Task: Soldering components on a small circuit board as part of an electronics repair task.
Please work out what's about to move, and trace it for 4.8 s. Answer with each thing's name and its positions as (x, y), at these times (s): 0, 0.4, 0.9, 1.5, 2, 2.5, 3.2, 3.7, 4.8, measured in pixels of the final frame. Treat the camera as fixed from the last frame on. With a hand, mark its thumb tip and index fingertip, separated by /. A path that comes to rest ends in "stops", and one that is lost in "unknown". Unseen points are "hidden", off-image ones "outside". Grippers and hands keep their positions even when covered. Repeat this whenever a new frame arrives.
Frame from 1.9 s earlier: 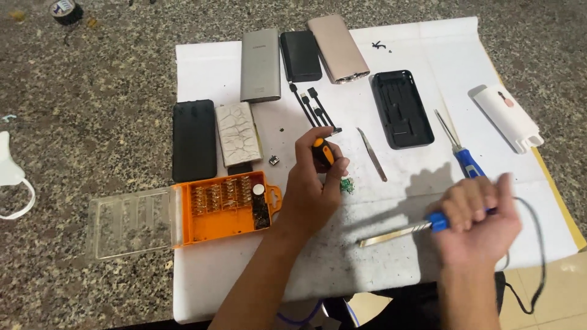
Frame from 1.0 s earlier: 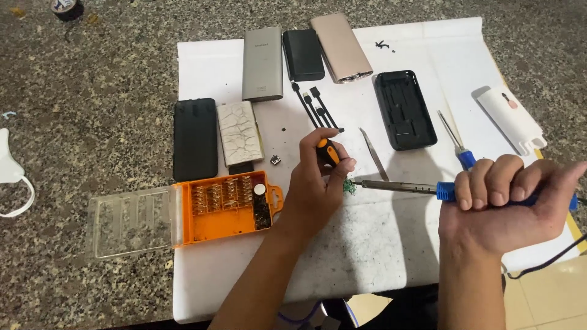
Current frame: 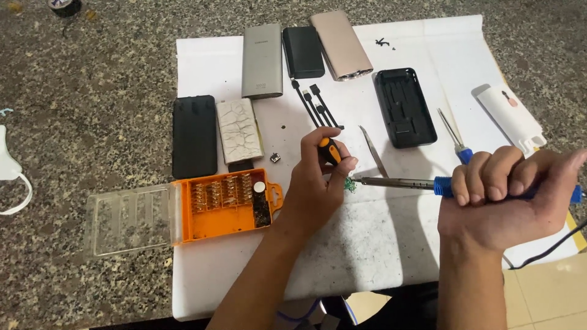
blue-handled soldering iron: (443, 186) (443, 186) (441, 186) (425, 176) (412, 173) (408, 159) (412, 152) stops
orange and black screwdriver: (332, 154) (336, 154) (339, 160) (342, 166) stops
left hand: (351, 164)/(338, 136) (357, 164)/(340, 135) (361, 169)/(345, 146) (361, 172)/(351, 155) stops
right hand: (579, 155)/(518, 192) (581, 156)/(518, 193) (576, 151)/(517, 192) (540, 121)/(495, 173) (497, 108)/(476, 170) (454, 80)/(450, 143) (446, 73)/(457, 131) stops

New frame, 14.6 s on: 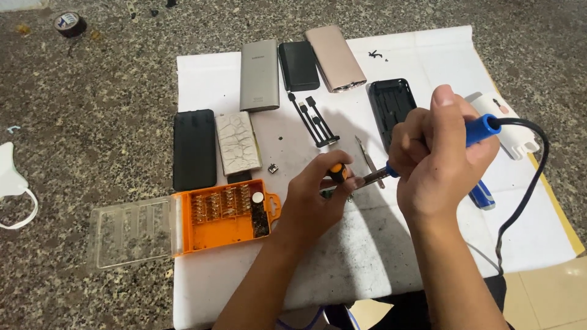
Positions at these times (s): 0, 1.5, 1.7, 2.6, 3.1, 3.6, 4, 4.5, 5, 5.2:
blue-handled soldering iron: (401, 164) (418, 172) (432, 177) (433, 207) stops
orange and black screwdriver: (340, 173) (339, 175) (336, 174) (333, 175) (308, 184) (310, 191) (311, 191) (312, 186) stops
left hand: (356, 182)/(350, 163) (358, 182)/(347, 162) (356, 181)/(344, 162) (356, 181)/(343, 164) (332, 186)/(314, 168) (330, 192)/(312, 172) (334, 193)/(314, 172) (334, 190)/(315, 173) stops
right hand: (442, 92)/(452, 146) (479, 109)/(472, 163) (509, 122)/(491, 171) (510, 187)/(482, 215) (521, 191)/(466, 203) (524, 192)/(464, 206) (526, 199)/(463, 210) (525, 196)/(467, 209) (521, 193)/(466, 209) (519, 193)/(467, 210)

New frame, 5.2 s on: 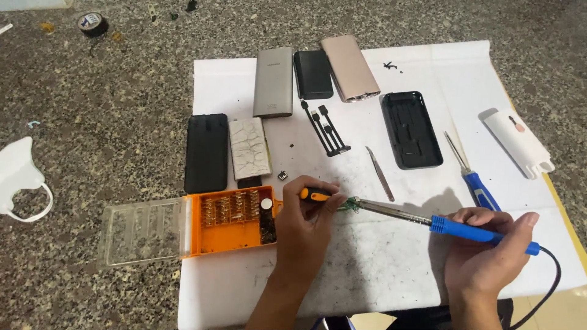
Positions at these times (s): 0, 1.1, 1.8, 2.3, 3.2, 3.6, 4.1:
blue-handled soldering iron: (440, 225) (441, 222) (434, 172) (428, 170) (428, 173) (433, 168) (434, 172)
right hand: (533, 215)/(477, 228) (503, 208)/(476, 224) (470, 119)/(447, 140) (440, 129)/(435, 164) (442, 130)/(440, 170) (442, 130)/(437, 128) (485, 132)/(456, 156)

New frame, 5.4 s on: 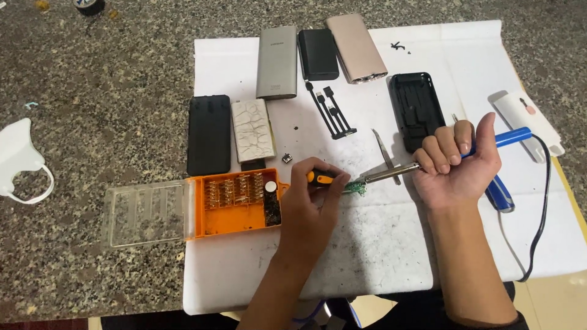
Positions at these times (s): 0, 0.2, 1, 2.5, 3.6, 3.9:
right hand: (489, 114)/(464, 155) (486, 114)/(466, 154) (477, 112)/(463, 152) (518, 117)/(476, 106) (510, 118)/(485, 148) (511, 117)/(485, 149)

